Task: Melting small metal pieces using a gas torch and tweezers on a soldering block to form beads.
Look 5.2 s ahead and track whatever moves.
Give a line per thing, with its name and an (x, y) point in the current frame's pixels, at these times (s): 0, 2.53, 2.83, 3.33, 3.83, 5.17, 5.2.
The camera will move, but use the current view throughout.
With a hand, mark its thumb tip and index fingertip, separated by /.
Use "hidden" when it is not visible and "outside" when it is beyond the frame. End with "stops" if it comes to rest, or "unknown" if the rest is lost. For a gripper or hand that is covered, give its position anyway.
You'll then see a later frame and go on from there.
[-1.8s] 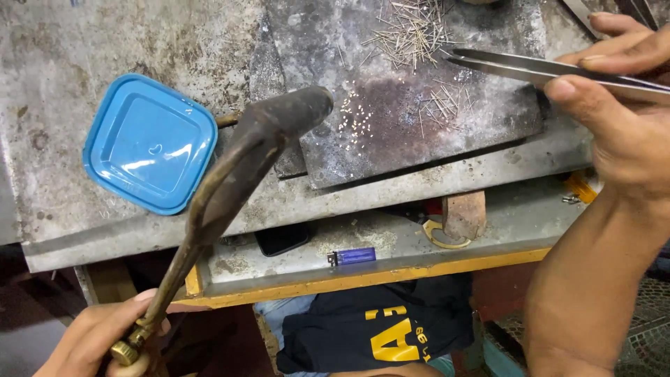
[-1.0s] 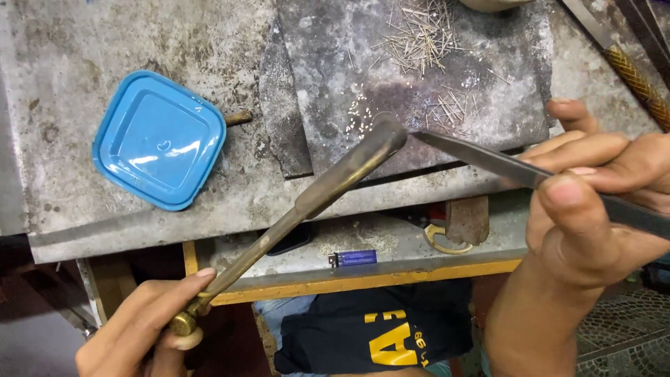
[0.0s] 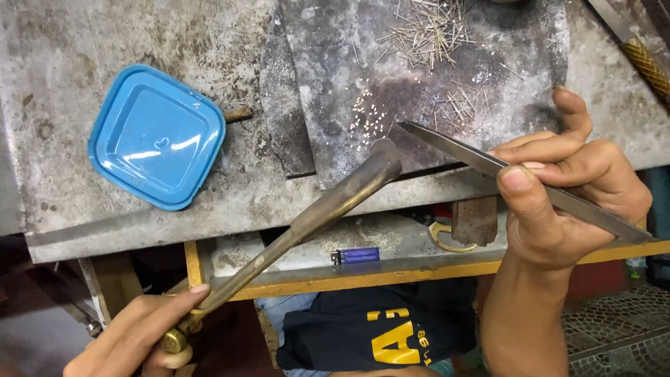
brass gas torch: (291, 234) (218, 195) (221, 196) (305, 219) (289, 230) (299, 218) (299, 218)
long steel tweezers: (526, 182) (613, 82) (605, 94) (565, 196) (547, 179) (530, 175) (530, 176)
thin metal wire piece: (512, 71) (512, 71) (509, 65) hidden hidden (401, 116) (401, 117)
left hand: (177, 333)/(209, 293) (149, 340)/(166, 279) (154, 348)/(168, 282) (183, 313)/(221, 283) (170, 338)/(205, 292) (173, 318)/(212, 277) (173, 317)/(212, 277)
right hand: (508, 167)/(540, 179) (626, 89)/(656, 82) (620, 97)/(649, 98) (568, 194)/(609, 195) (529, 154)/(559, 174) (509, 156)/(543, 176) (509, 156)/(544, 176)

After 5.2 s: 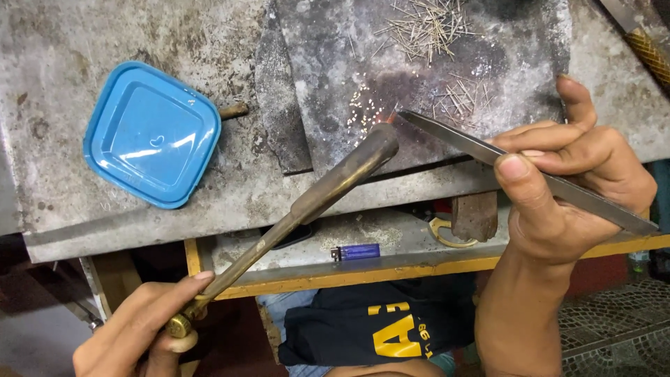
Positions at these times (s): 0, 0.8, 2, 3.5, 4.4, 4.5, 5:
brass gas torch: (295, 217) (251, 205) (297, 220) (285, 229) (268, 225) (253, 217) (224, 201)
long steel tweezers: (528, 172) hidden (559, 222) (517, 185) (553, 166) (590, 65) (582, 126)
left hand: (168, 317)/(209, 276) (155, 329)/(180, 280) (174, 316)/(209, 283) (164, 330)/(205, 292) (157, 332)/(189, 288) (149, 345)/(169, 288) (146, 356)/(148, 285)
right hand: (506, 152)/(542, 172) (667, 10)/(642, 23) (556, 205)/(590, 227) (497, 168)/(528, 184) (549, 140)/(565, 165) (620, 81)/(612, 110) (562, 132)/(617, 115)

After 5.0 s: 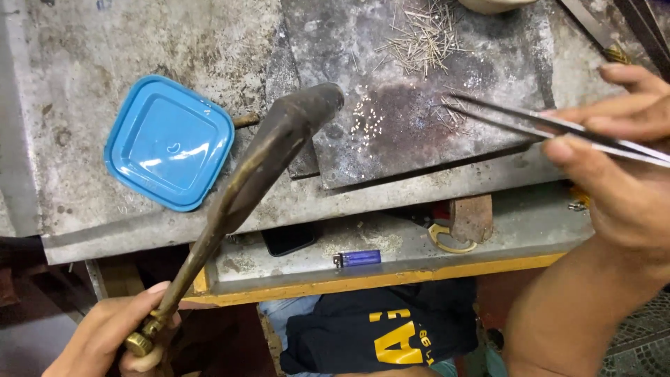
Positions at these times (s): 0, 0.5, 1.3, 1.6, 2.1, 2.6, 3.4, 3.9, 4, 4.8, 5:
brass gas torch: (232, 204) (234, 203) (255, 220) (273, 236) (277, 231) (279, 230) (279, 229) (234, 216) (231, 219) (260, 219) (276, 217)
long steel tweezers: (565, 130) (578, 129) (568, 145) (508, 178) (501, 181) (498, 180) (496, 182) (636, 54) (599, 47) (548, 197) (543, 196)
left hand: (157, 353)/(160, 284) (159, 342)/(162, 280) (166, 351)/(179, 285) (162, 347)/(191, 293) (161, 334)/(203, 294) (167, 331)/(204, 291) (165, 337)/(202, 292) (148, 348)/(157, 295) (147, 352)/(153, 295) (162, 334)/(190, 289) (176, 324)/(202, 283)
right hand: (547, 136)/(595, 120) (582, 117)/(615, 138) (575, 140)/(597, 155) (496, 160)/(521, 174) (488, 163)/(515, 181) (485, 163)/(510, 180) (483, 164)/(506, 181) (609, 13)/(600, 13) (604, 44)/(601, 50) (518, 159)/(554, 191) (534, 180)/(566, 199)

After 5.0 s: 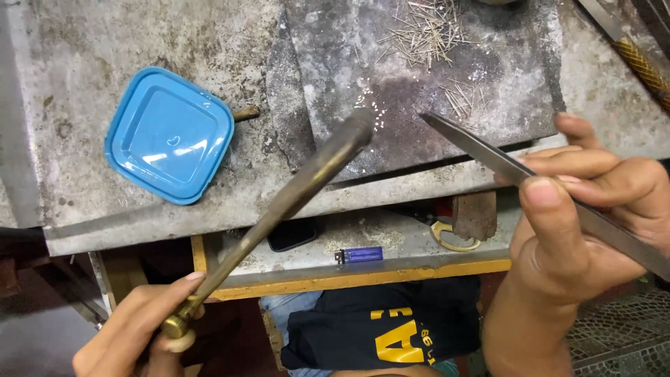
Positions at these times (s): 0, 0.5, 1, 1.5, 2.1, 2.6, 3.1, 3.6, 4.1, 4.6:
brass gas torch: (276, 213) (273, 226) (271, 231) (271, 230) (272, 230) (250, 226) (153, 186) (164, 187) stops
long steel tweezers: (550, 194) (525, 197) (485, 185) (479, 182) (477, 185) (538, 163) (573, 72) (561, 158) (555, 152) (543, 160)
thin metal wire piece: (420, 115) (391, 133) (372, 121) (364, 120) (362, 123) hidden hidden hidden hidden hidden
left hand: (174, 319)/(201, 277) (166, 349)/(193, 288) (159, 356)/(195, 293) (159, 355)/(196, 294) (162, 353)/(196, 292) (156, 347)/(168, 290) (134, 349)/(139, 292) (134, 346)/(136, 289) (136, 345)/(143, 288) (135, 344)/(142, 289)
right hand: (540, 176)/(573, 197) (513, 181)/(541, 196) (473, 170)/(496, 189) (465, 167)/(490, 187) (463, 169)/(488, 191) (537, 136)/(550, 155) (576, 106)/(596, 95) (565, 159)/(587, 161) (557, 160)/(600, 157) (529, 164)/(575, 162)

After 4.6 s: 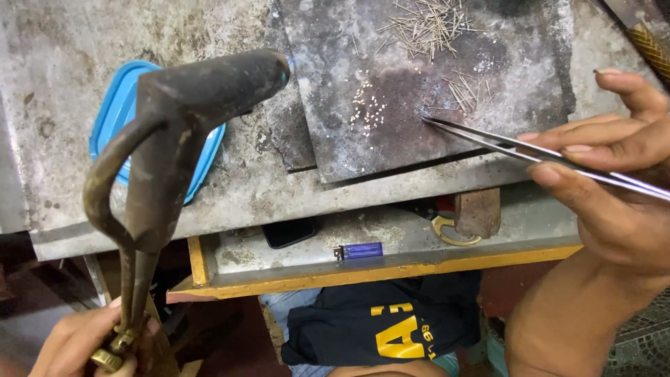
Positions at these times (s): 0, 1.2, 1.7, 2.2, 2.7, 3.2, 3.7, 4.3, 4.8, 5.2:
brass gas torch: (153, 188) (265, 238) (266, 232) (262, 232) (262, 233) (228, 226) (171, 198) (228, 207) (283, 221) (283, 240)
long steel tweezers: (550, 157) (499, 182) (488, 183) (486, 183) (484, 184) (547, 142) (587, 48) (549, 171) (530, 206) (533, 182)
thin metal wire piece: hidden hidden hidden (429, 115) (429, 115) (429, 115) (429, 115) (429, 115) (411, 120) (397, 124)
left hand: (128, 350)/(134, 294) (163, 361)/(175, 300) (156, 356)/(183, 299) (157, 360)/(173, 297) (154, 363)/(173, 296) (145, 356)/(155, 297) (137, 357)/(142, 296) (154, 345)/(165, 291) (166, 320)/(202, 282) (172, 358)/(202, 299)
right hand: (535, 161)/(585, 159) (486, 167)/(516, 185) (475, 168)/(503, 186) (470, 168)/(501, 186) (467, 167)/(497, 188) (565, 127)/(578, 146) (600, 94)/(603, 83) (515, 154)/(574, 174) (520, 194)/(558, 205) (521, 171)/(556, 187)

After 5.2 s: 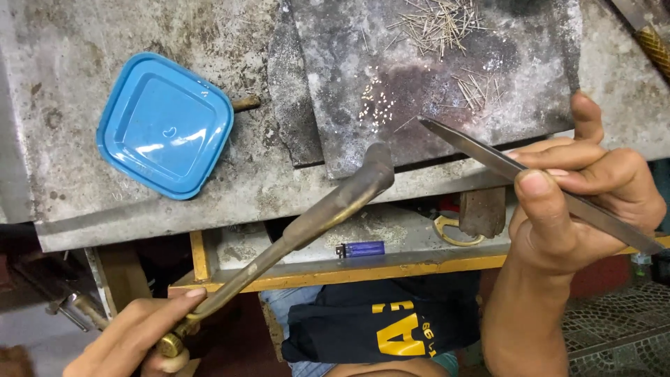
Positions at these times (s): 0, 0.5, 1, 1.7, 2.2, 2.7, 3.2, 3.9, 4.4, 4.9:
brass gas torch: (287, 239) (288, 232) (291, 230) (287, 231) (225, 205) (230, 204) (243, 212) (297, 225) (214, 252) (160, 231)
long steel tweezers: (540, 184) (530, 190) (527, 190) (528, 190) (558, 153) (587, 116) (578, 118) (556, 196) (535, 192) (506, 122)
thin metal wire piece: (404, 125) (395, 132) (395, 133) (395, 134) hidden hidden hidden hidden hidden hidden
left hand: (175, 354)/(206, 296) (169, 344)/(210, 291) (177, 335)/(211, 290) (168, 341)/(207, 291) (145, 337)/(156, 287) (151, 338)/(160, 283) (163, 338)/(167, 283) (171, 347)/(217, 286) outside/(140, 332) (128, 373)/(137, 331)
right hand: (528, 173)/(563, 190) (513, 174)/(549, 192) (515, 172)/(549, 193) (517, 172)/(549, 190) (636, 68)/(667, 64) (568, 124)/(620, 109) (564, 122)/(617, 105) (561, 187)/(602, 192) (500, 189)/(550, 185) (457, 139)/(496, 126)

